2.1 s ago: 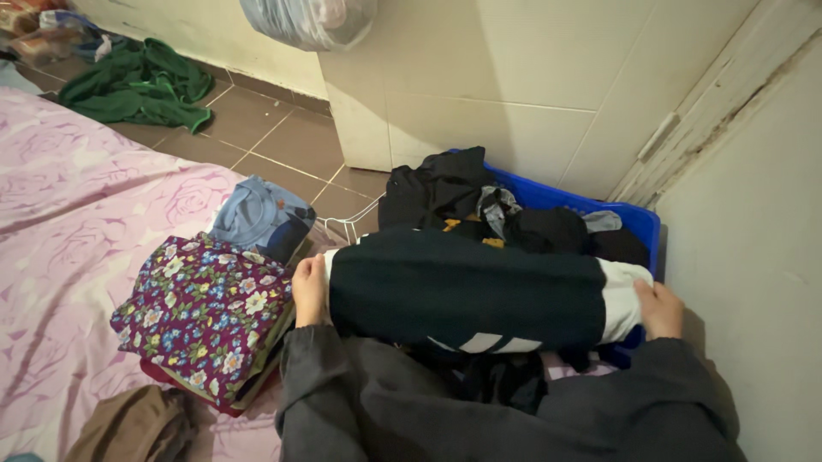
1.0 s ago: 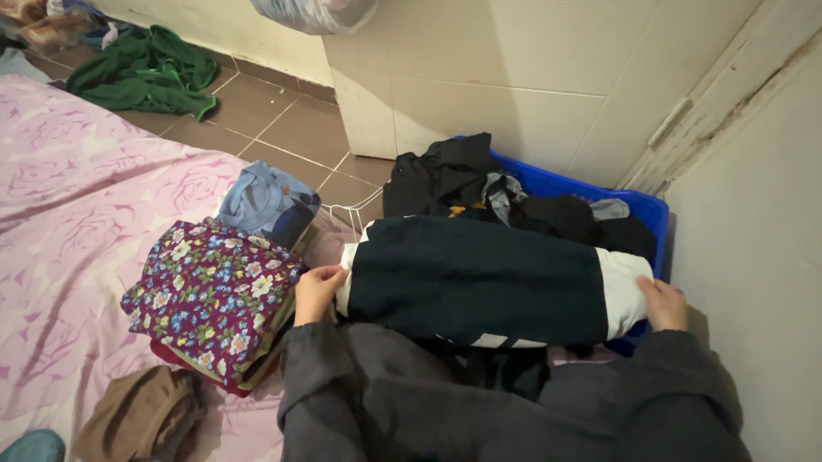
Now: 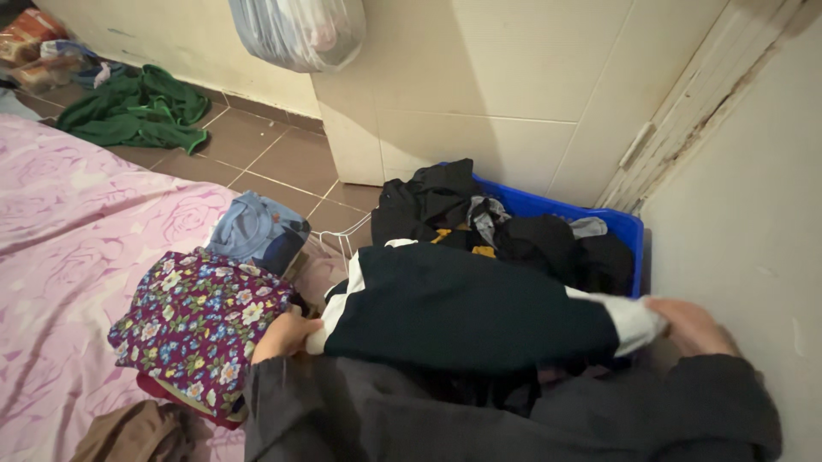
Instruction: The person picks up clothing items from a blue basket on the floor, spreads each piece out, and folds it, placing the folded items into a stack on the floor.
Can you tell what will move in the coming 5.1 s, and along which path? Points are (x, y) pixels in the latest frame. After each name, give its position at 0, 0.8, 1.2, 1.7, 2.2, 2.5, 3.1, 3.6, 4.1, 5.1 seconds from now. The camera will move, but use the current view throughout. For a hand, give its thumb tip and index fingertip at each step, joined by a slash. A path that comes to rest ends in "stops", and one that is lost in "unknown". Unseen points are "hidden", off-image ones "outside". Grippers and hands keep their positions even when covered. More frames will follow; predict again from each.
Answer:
dark green shirt with white trim: (473, 308) (503, 293) (501, 222) (473, 258) (468, 281) (470, 279) (469, 280) (472, 273) (496, 259) (507, 161)
left hand: (323, 319)/(311, 326) (238, 266)/(257, 250) (282, 139)/(285, 131) (315, 274)/(327, 274) (336, 337)/(335, 327) (337, 323)/(334, 324) (340, 328)/(345, 311) (329, 297)/(336, 300) (334, 233)/(330, 227) (252, 115)/(243, 117)
right hand: (657, 295)/(651, 296) (801, 272)/(753, 257) (784, 160)/(769, 154) (672, 277)/(663, 279) (622, 327)/(616, 322) (629, 317)/(625, 314) (634, 308)/(625, 299) (645, 298)/(636, 287) (691, 244)/(687, 237) (812, 136)/(817, 127)

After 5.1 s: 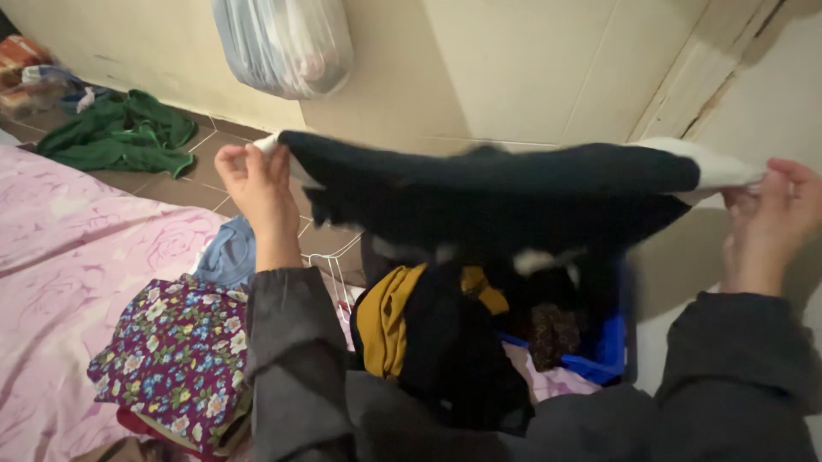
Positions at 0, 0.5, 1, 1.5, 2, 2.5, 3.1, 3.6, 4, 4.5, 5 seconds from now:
dark green shirt with white trim: (495, 199) (452, 298) (455, 307) (462, 307) (460, 306) (461, 308) (464, 306) (462, 310) (468, 324) (472, 329) (475, 334)
left hand: (250, 152)/(241, 153) (328, 322)/(322, 317) (321, 329)/(315, 322) (372, 327)/(371, 323) (376, 331)/(376, 325) (372, 326)/(370, 321) (324, 341)/(321, 324) (310, 361)/(318, 345) (322, 382)/(327, 370) (393, 288)/(394, 285) (403, 282)/(397, 269)
right hand: (773, 181)/(776, 173) (608, 332)/(599, 324) (604, 356)/(601, 361) (602, 348)/(608, 343) (594, 344)/(599, 340) (600, 340)/(606, 339) (644, 355)/(638, 358) (644, 360)/(637, 353) (661, 369)/(654, 367) (578, 323)/(581, 312) (558, 287)/(553, 277)

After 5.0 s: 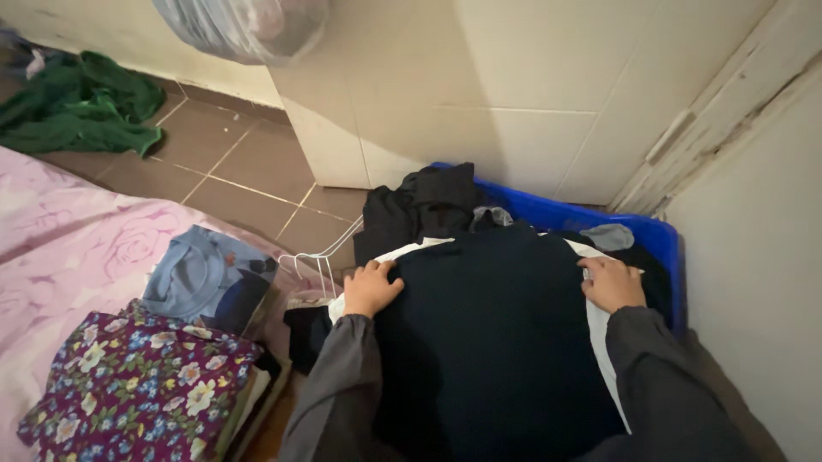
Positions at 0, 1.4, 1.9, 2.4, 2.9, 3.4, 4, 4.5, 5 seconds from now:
dark green shirt with white trim: (488, 340) (502, 334) (498, 339) (500, 340) (503, 341) (491, 340) (506, 336) (474, 377) (504, 348)
left hand: (400, 282)/(391, 264) (396, 269)/(388, 248) (388, 245)/(377, 257) (397, 243)/(384, 240) (392, 258)/(383, 239) (367, 283)/(397, 280) (396, 307)/(423, 300) (327, 343)/(339, 336) (419, 323)/(420, 325)
right hand: (587, 278)/(581, 265) (438, 453)/(412, 421) (432, 442)/(409, 419) (431, 445)/(411, 421) (433, 442)/(412, 421) (536, 400)/(527, 379) (605, 363)/(606, 347) (617, 383)/(608, 373) (606, 351)/(614, 329)

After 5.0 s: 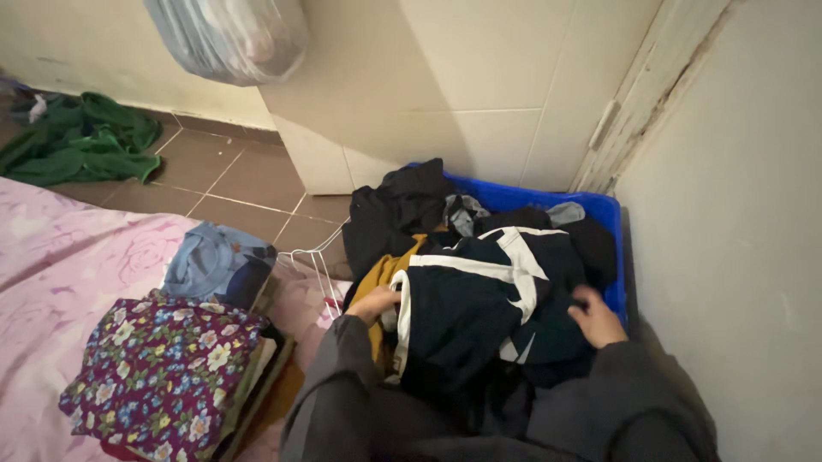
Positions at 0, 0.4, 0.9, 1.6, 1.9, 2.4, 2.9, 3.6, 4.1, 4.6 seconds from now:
dark green shirt with white trim: (482, 312) (486, 317) (497, 293) (501, 289) (493, 296) (502, 231) (468, 237) (471, 291) (480, 288) (472, 282)
left hand: (408, 296)/(409, 301) (412, 301)/(416, 299) (413, 301)/(412, 302) (393, 269)/(400, 264) (361, 273)/(367, 265) (384, 160)/(381, 142) (384, 255)/(379, 246) (379, 300)/(371, 301) (386, 299)/(380, 299) (346, 283)/(346, 284)
right hand: (566, 304)/(572, 287) (488, 371)/(472, 328) (568, 286)/(568, 270) (612, 288)/(602, 268) (621, 299)/(604, 287) (627, 161)/(616, 157) (579, 278)/(571, 276) (559, 337)/(569, 353) (555, 339)/(569, 350) (571, 334)/(574, 343)

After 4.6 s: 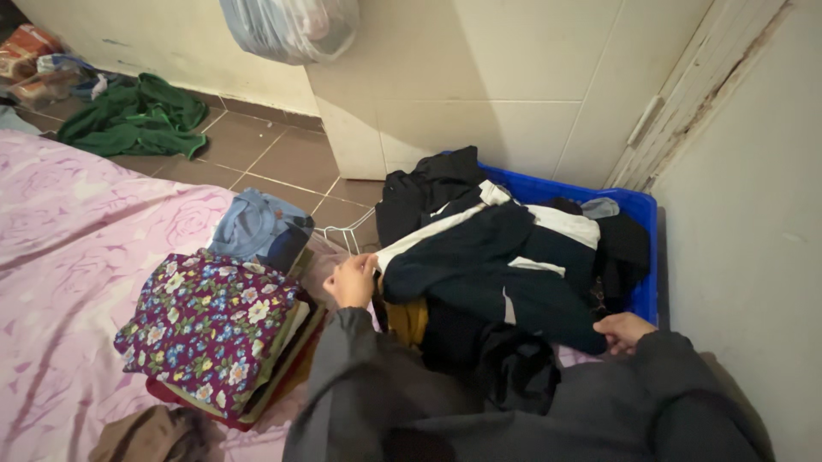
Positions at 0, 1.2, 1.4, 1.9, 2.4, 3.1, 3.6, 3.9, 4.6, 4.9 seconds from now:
dark green shirt with white trim: (495, 267) (500, 260) (520, 264) (529, 294) (498, 191) (473, 275) (470, 276) (467, 274) (457, 273) (474, 271)
left hand: (372, 259)/(372, 260) (462, 310)/(482, 289) (410, 279)/(421, 267) (411, 247)/(417, 237) (371, 199)/(391, 188) (416, 276)/(412, 257) (405, 266)/(397, 254) (402, 261)/(394, 261) (396, 263)/(389, 265) (388, 276)/(386, 272)
right hand: (590, 326)/(593, 335) (596, 325)/(595, 308) (625, 335)/(619, 317) (642, 257)/(634, 246) (618, 267)/(615, 252) (540, 289)/(547, 276) (511, 238)/(510, 231) (475, 208)/(476, 204) (478, 206)/(483, 209) (531, 274)/(530, 272)

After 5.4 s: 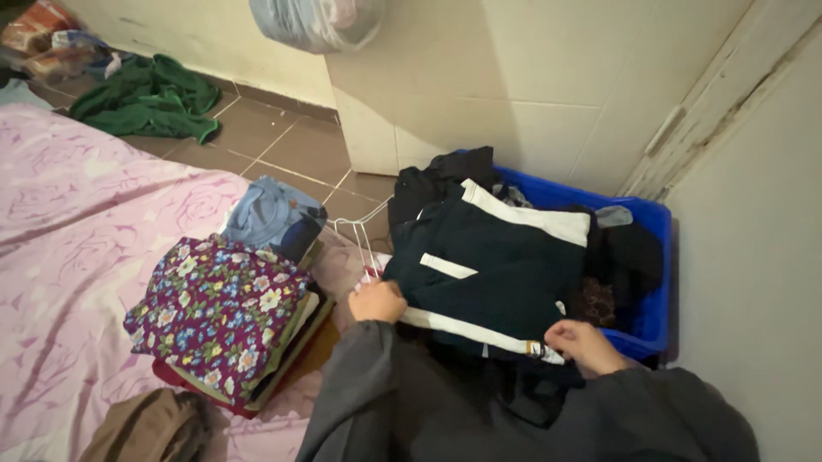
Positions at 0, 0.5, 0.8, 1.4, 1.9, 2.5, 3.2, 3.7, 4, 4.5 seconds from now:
dark green shirt with white trim: (488, 276) (486, 264) (485, 271) (493, 274) (482, 284) (479, 278) (471, 295) (471, 300) (470, 301) (471, 309)
left hand: (396, 297)/(396, 292) (471, 286)/(468, 259) (453, 231)/(444, 209) (463, 216)/(450, 208) (432, 276)/(433, 267) (408, 281)/(416, 275) (392, 313)/(401, 312) (435, 301)/(435, 298) (429, 329)/(430, 289) (425, 286)/(409, 274)
right hand: (545, 337)/(543, 339) (490, 293)/(498, 267) (532, 260)/(550, 241) (564, 238)/(569, 233) (573, 322)/(571, 313) (561, 333)/(557, 317) (529, 352)/(520, 355) (487, 351)/(477, 345) (488, 353)/(484, 347) (515, 298)/(510, 278)

